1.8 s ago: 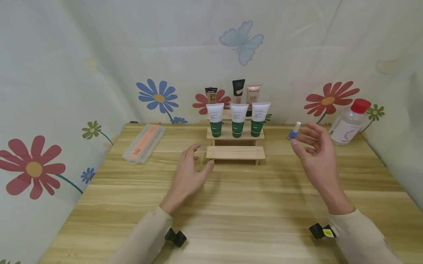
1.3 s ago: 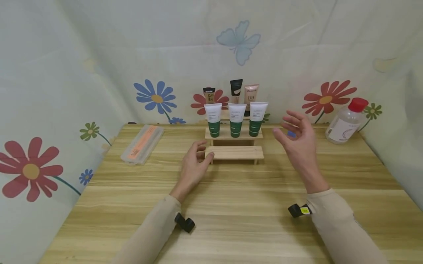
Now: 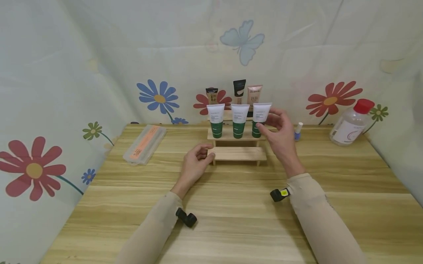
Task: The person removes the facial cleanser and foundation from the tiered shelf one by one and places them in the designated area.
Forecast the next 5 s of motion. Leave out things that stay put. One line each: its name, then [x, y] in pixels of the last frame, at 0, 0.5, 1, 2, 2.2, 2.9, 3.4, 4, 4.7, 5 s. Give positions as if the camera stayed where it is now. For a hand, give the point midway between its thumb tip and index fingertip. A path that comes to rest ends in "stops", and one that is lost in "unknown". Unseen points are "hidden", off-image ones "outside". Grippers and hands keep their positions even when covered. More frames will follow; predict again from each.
white and green cleanser tube: [260, 120] [259, 120] [263, 118] [304, 116] [322, 118] [349, 141] [345, 157] [339, 163] stops
right hand: [257, 117] [256, 119] [259, 118] [298, 116] [315, 118] [340, 141] [336, 153] [334, 157] [339, 157] [341, 156]

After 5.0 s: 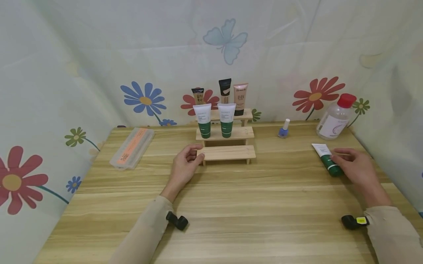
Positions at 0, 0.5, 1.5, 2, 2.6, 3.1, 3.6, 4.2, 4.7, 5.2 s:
white and green cleanser tube: [227, 120] [227, 120] [227, 120] [227, 120] [227, 120] [227, 120] [240, 113] [278, 108] [307, 111] [315, 130]
right hand: [327, 151] [331, 136] [265, 113] [235, 114] [224, 118] [225, 118] [237, 112] [274, 107] [303, 108] [310, 126]

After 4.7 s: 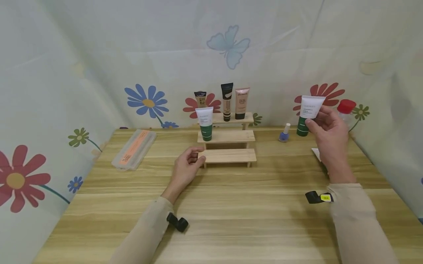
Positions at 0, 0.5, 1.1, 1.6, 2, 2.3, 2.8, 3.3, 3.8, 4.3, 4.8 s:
white and green cleanser tube: [307, 115] [315, 134] [309, 154] [307, 163] [303, 166] [303, 169] stops
right hand: [303, 113] [310, 130] [305, 148] [301, 156] [298, 159] [296, 161] [301, 160] [306, 156] [307, 141] [292, 126] [261, 119]

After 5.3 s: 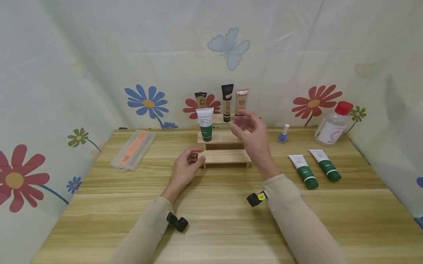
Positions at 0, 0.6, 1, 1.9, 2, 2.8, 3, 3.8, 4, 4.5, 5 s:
white and green cleanser tube: [206, 125] [206, 125] [206, 124] [215, 119] [219, 118] [273, 113] [285, 116] [289, 145] [287, 153] [280, 163] [277, 166]
right hand: [229, 119] [207, 118] [203, 121] [212, 117] [216, 115] [268, 110] [280, 113] [284, 140] [282, 146] [274, 156] [270, 158]

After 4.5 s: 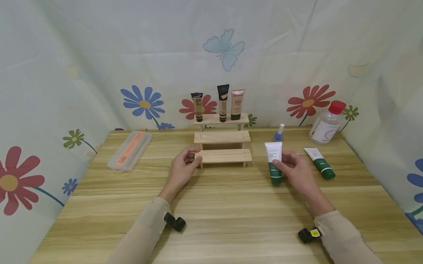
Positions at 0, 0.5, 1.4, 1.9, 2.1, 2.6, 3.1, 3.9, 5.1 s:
right hand: [270, 155] [266, 157] [271, 156] [279, 146] [280, 143] [277, 130] [254, 106] [234, 101] [240, 103]

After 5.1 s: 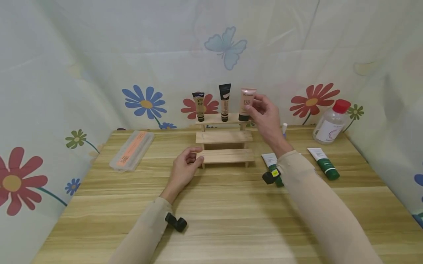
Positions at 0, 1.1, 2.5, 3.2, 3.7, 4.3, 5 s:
pink BB cream tube: [247, 105] [287, 122] [349, 171] [350, 200] [349, 205] stops
right hand: [242, 102] [283, 118] [342, 161] [344, 186] [340, 190] [346, 191] [359, 178]

